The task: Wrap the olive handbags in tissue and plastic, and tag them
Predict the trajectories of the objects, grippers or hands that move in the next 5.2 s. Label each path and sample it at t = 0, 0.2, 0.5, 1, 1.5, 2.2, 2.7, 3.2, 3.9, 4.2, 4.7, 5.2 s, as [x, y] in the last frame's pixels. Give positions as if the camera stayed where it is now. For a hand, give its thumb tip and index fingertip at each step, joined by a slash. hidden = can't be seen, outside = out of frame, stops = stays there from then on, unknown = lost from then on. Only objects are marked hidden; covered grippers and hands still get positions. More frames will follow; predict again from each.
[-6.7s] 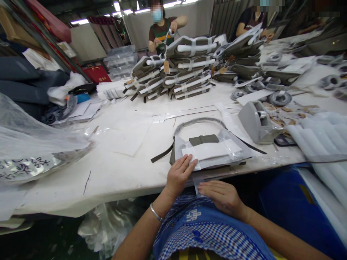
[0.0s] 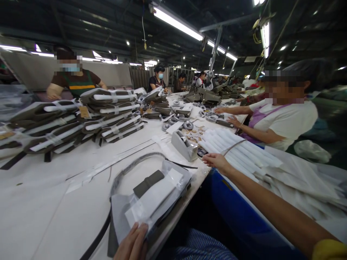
olive handbag wrapped in tissue: hidden [151, 197] [152, 199] [153, 197] [143, 204] [143, 204] [142, 204] [142, 204] [151, 197] [150, 199] stops
piece of clear tape: hidden [201, 154] [208, 159] [183, 208] [141, 223] [137, 224] [138, 226] [134, 226] [140, 218] hidden hidden hidden
right hand: [202, 156]/[203, 158] [202, 156]/[203, 158] [210, 160]/[209, 161] [188, 214]/[189, 208] [154, 232]/[155, 220] [150, 232]/[149, 223] [145, 216]/[150, 219] unknown

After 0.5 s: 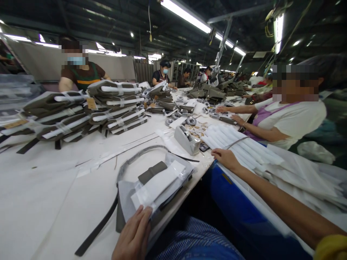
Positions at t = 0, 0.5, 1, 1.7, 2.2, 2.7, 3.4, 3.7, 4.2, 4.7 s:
olive handbag wrapped in tissue: [156, 186] [157, 184] [148, 189] [148, 189] [147, 190] [147, 189] [155, 184] [154, 186] stops
piece of clear tape: [209, 153] [185, 194] [146, 205] [142, 206] [143, 208] [139, 208] [145, 202] hidden hidden hidden
left hand: [146, 222]/[150, 209] [147, 221]/[151, 210] [149, 221]/[151, 211] [155, 226]/[151, 211] [153, 219]/[150, 210] [152, 219]/[150, 211] [151, 217]/[149, 209] [151, 217]/[150, 205] [145, 222]/[151, 203] [150, 218]/[153, 204]
right hand: [212, 154]/[211, 155] [189, 200]/[190, 195] [158, 213]/[159, 204] [154, 213]/[153, 206] [149, 200]/[154, 203] unknown

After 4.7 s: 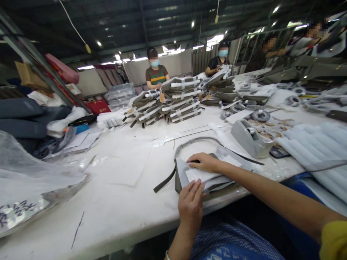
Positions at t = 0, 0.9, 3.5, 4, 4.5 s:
olive handbag wrapped in tissue: [206, 172] [201, 168] hidden [196, 165] [197, 166]
coiled strap in plastic wrap: hidden hidden [262, 101] [200, 141] [195, 134]
left hand: [199, 193]/[203, 183] [180, 174]/[166, 163] unknown
right hand: [189, 165]/[186, 162] [234, 151]/[237, 137] [263, 105]/[260, 104] [205, 155]/[201, 148] [190, 149]/[186, 143]

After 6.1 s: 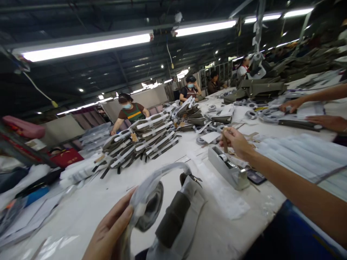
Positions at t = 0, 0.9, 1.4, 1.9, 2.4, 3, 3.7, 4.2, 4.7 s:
olive handbag wrapped in tissue: [179, 220] outside outside outside outside outside outside outside outside
coiled strap in plastic wrap: [149, 205] [157, 211] [159, 218] [160, 221] [161, 220] [168, 227] [169, 219] [171, 222] [175, 214]
tan paper label strip: [225, 143] [159, 222] [158, 239] [165, 254] [164, 244] [160, 254] [159, 245] [159, 247] [162, 235]
left hand: [132, 202]/[134, 188] [147, 224]/[153, 201] [147, 231]/[153, 206] [149, 236]/[157, 214] [149, 239]/[146, 197] [156, 251]/[155, 227] [150, 256]/[154, 236] outside/[156, 243] outside/[166, 244]
right hand: [222, 133]/[222, 135] [157, 229]/[164, 225] [155, 241]/[152, 226] [160, 236]/[155, 229] [169, 232]/[160, 224] [163, 257]/[162, 238] [165, 241]/[166, 246] [162, 255]/[165, 239] [166, 246]/[172, 245]

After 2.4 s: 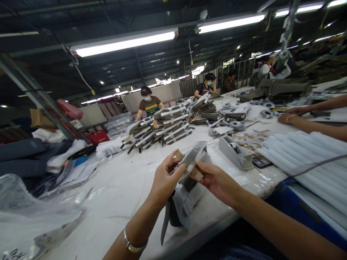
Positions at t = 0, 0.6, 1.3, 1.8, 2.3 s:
olive handbag wrapped in tissue: [185, 195] [188, 199] [191, 195] [194, 196] [197, 192]
coiled strap in plastic wrap: [191, 159] [196, 161] [196, 159] [198, 160] [199, 157]
left hand: [185, 164]/[179, 151] [189, 171]/[187, 162] [185, 173]/[187, 165] [186, 174]/[190, 166] [191, 181]/[195, 167]
right hand: [197, 162]/[190, 161] [194, 170]/[192, 166] [193, 168]/[192, 175] [193, 172]/[192, 171] [194, 170]/[196, 175]

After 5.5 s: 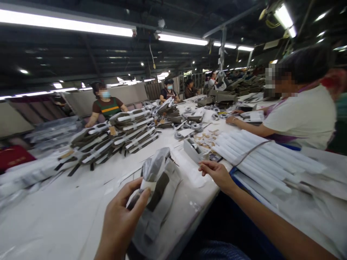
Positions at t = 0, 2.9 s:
right hand: [200, 166]/[198, 162] [165, 187]/[170, 158]

